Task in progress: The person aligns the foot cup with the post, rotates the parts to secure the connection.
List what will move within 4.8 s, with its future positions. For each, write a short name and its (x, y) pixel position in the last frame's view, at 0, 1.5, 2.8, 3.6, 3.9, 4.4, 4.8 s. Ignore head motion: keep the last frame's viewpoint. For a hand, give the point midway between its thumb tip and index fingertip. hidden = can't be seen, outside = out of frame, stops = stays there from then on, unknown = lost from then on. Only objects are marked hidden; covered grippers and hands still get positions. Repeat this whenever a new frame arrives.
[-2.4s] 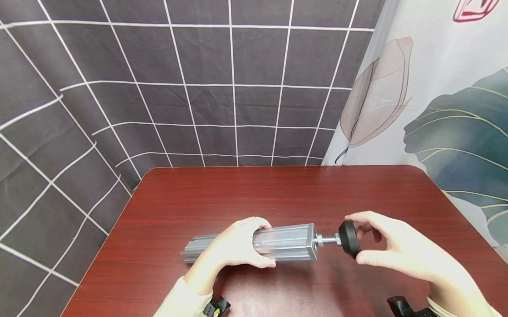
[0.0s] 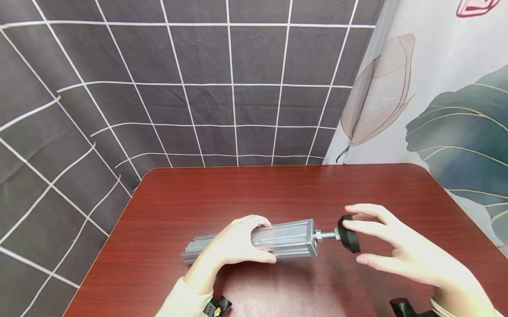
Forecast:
right hand: (356, 245) (356, 237) (358, 236) (358, 239) (357, 236) (355, 235) (359, 246)

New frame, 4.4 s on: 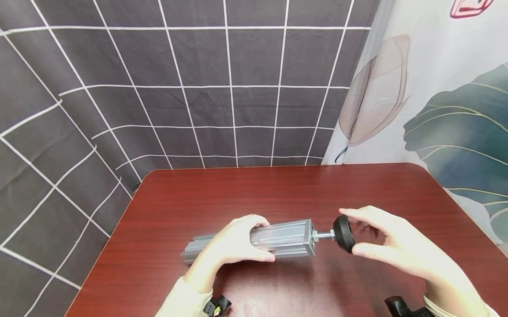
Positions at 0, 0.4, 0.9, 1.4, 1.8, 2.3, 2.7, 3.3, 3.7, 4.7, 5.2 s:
right hand: (352, 234) (356, 244) (356, 236) (353, 234) (353, 241) (354, 242) (347, 239) (347, 235) (345, 247) stops

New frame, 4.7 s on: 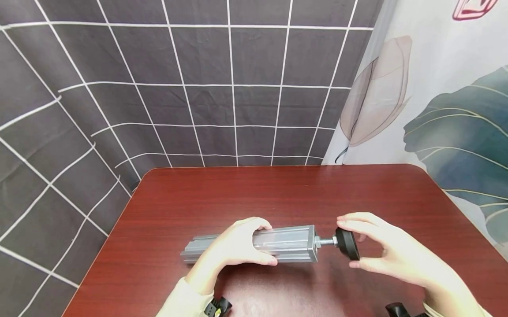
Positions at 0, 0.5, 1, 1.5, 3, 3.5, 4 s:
black foot cup with threaded bolt: (344, 243) (345, 244) (344, 245) (345, 244) (338, 235) (333, 239) (330, 242)
right hand: (348, 249) (349, 247) (348, 251) (347, 247) (343, 238) (339, 242) (336, 242)

